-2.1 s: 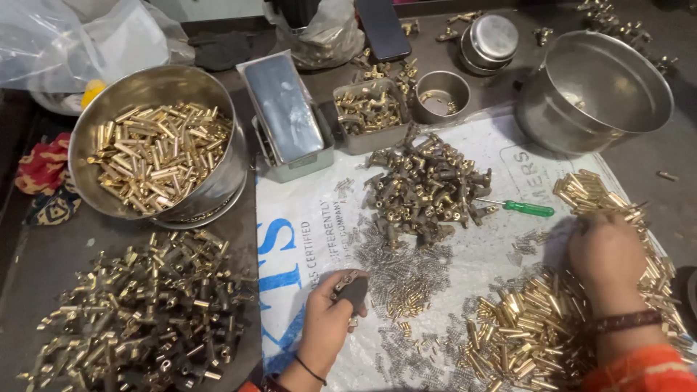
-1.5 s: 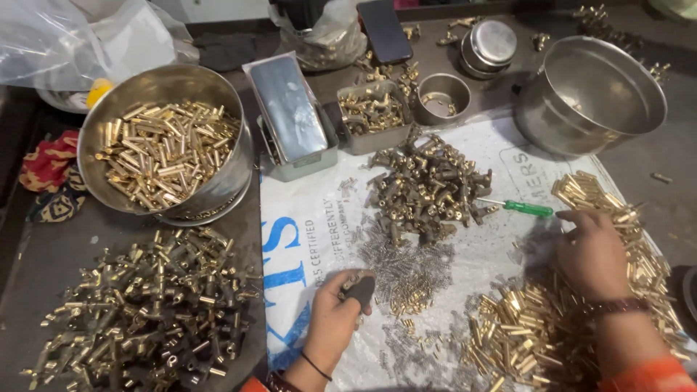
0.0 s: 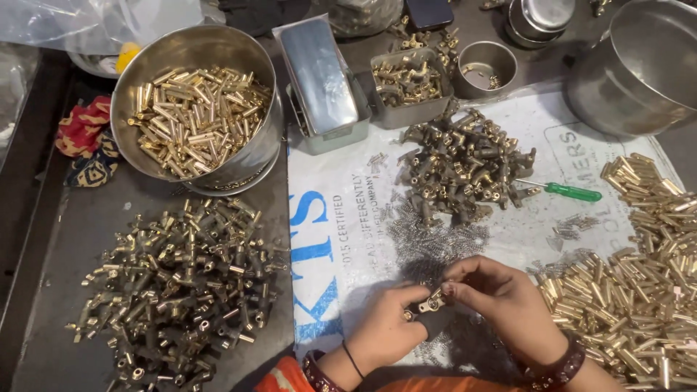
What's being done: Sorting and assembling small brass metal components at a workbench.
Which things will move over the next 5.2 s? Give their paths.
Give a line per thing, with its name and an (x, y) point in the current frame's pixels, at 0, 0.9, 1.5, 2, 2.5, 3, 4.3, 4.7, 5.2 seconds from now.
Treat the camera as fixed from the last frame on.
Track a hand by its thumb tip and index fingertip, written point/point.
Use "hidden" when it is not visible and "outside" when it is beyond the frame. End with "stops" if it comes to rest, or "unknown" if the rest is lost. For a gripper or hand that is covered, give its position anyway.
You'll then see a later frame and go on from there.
handful of brass fittings: (428, 304) (405, 303) (403, 304) (411, 319) (407, 309) (416, 298) (423, 296) (417, 299) (420, 302)
left hand: (442, 318)/(438, 305) (415, 273)/(426, 293) (398, 257)/(417, 276) (419, 286)/(429, 295) (432, 309)/(440, 307) (440, 313)/(437, 270) (423, 314)/(430, 290) (425, 317)/(432, 292) (438, 316)/(439, 299)
right hand: (458, 290)/(450, 277) (471, 284)/(460, 275) (447, 298)/(442, 281) (437, 309)/(436, 294) (495, 218)/(486, 197) (488, 252)/(491, 227) (461, 292)/(457, 277) (442, 298)/(439, 284) (443, 304)/(452, 291)

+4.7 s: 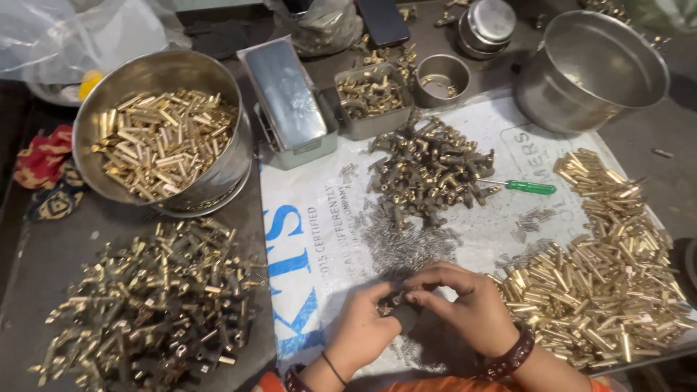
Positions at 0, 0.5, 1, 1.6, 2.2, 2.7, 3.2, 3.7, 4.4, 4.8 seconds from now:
handful of brass fittings: (392, 303) (396, 305) (366, 280) (383, 294) (378, 293) (379, 295) (389, 293) (388, 293) (397, 292) (402, 301)
left hand: (401, 319)/(407, 294) (413, 317)/(413, 301) (374, 287)/(385, 266) (387, 296)/(399, 281) (380, 298)/(396, 275) (381, 293)/(396, 273) (393, 302)/(409, 286) (393, 302)/(409, 284) (400, 309)/(408, 289) (410, 316)/(415, 297)
right hand: (415, 299)/(411, 285) (416, 304)/(423, 290) (529, 233)/(525, 219) (539, 245)/(537, 229) (558, 240)/(564, 223) (561, 246)/(560, 239) (565, 228)/(567, 221) (584, 228)/(588, 221) (440, 283)/(435, 274) (432, 281)/(427, 276)

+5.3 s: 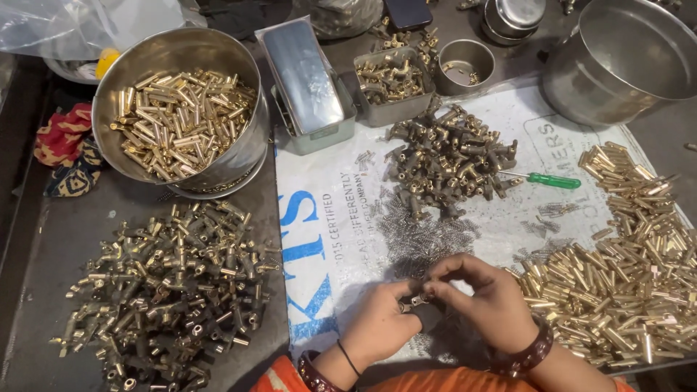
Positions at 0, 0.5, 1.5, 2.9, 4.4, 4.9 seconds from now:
handful of brass fittings: (415, 302) (408, 332) (393, 296) (403, 309) (384, 283) (375, 283)
left hand: (430, 314)/(436, 297) (424, 301)/(435, 312) (394, 266)/(410, 277) (400, 281)/(414, 277) (366, 248)/(389, 248) (356, 242)/(377, 249)
right hand: (437, 289)/(434, 276) (435, 305)/(428, 294) (437, 296)/(447, 285) (426, 292)/(432, 285) (421, 304)/(424, 297) (413, 309)/(412, 300)

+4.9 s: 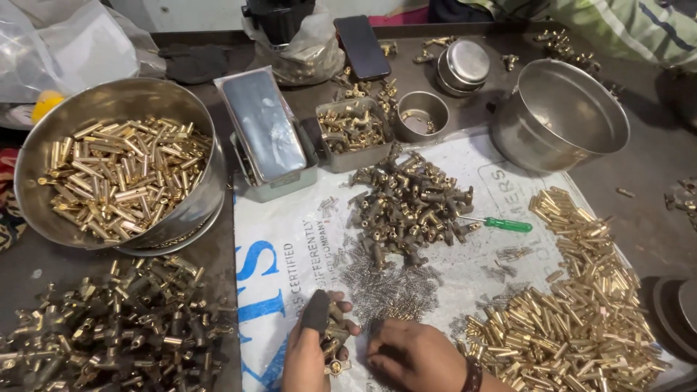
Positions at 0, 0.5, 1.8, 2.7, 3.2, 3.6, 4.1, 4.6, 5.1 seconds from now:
handful of brass fittings: (337, 335) (256, 319) hidden hidden hidden hidden hidden hidden hidden
handful of brass fittings: hidden hidden (355, 321) (401, 355) (389, 345) (384, 334) (379, 329) (368, 321) (388, 328)
left hand: (316, 293)/(338, 297) (224, 287)/(266, 290) (365, 326)/(373, 306) (427, 374)/(429, 357) (402, 362)/(403, 340) (388, 352)/(394, 327) (385, 351)/(394, 329) (381, 334)/(388, 318) (378, 357)/(384, 325)
right hand: (376, 363)/(375, 353) (399, 341)/(396, 332) (483, 231)/(479, 220) (444, 261)/(438, 252) (438, 264)/(447, 258) (410, 336)/(399, 321) (429, 309)/(413, 287) (543, 266)/(547, 259) (412, 318)/(403, 304)

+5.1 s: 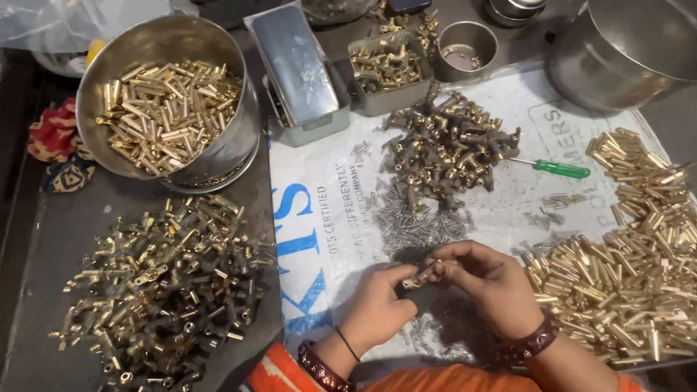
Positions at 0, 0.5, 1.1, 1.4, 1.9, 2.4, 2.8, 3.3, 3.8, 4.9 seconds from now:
handful of brass fittings: (421, 277) (427, 306) (402, 290) (394, 282) (402, 295) (406, 294) (394, 282) (392, 274) (395, 267) (401, 288)
left hand: (410, 303)/(418, 273) (433, 306)/(436, 308) (411, 280)/(423, 283) (394, 263)/(411, 272) (393, 265)/(410, 279) (403, 279)/(418, 283) (389, 269)/(402, 280) (402, 278)/(409, 254) (411, 275)/(406, 260) (418, 301)/(423, 283)
right hand: (448, 268)/(438, 255) (446, 298)/(439, 268) (465, 268)/(459, 253) (436, 297)/(435, 283) (424, 290)/(419, 278) (426, 297)/(422, 283) (491, 185)/(489, 177) (457, 215)/(465, 202) (585, 188)/(581, 176) (415, 293)/(412, 280)

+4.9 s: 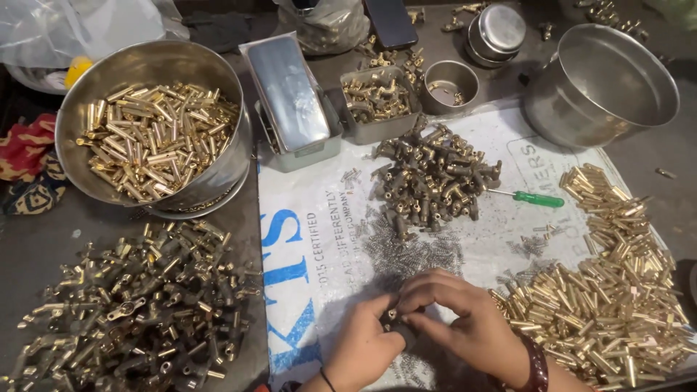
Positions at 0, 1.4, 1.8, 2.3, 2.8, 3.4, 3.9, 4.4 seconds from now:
handful of brass fittings: (392, 316) (409, 303) (412, 302) (384, 312) (388, 315) (381, 305) (377, 307) (384, 313)
left hand: (410, 330)/(414, 311) (409, 328)/(409, 297) (418, 325)/(423, 321) (385, 283)/(402, 301) (378, 277)/(400, 310) (378, 284)/(396, 295) (370, 273)/(391, 293) (381, 286)/(396, 305)
right hand: (409, 323)/(407, 310) (437, 295)/(428, 284) (429, 311)/(423, 295) (426, 332)/(417, 313) (422, 315)/(417, 301) (418, 320)/(411, 306) (415, 316)/(414, 301) (418, 306)/(425, 287)

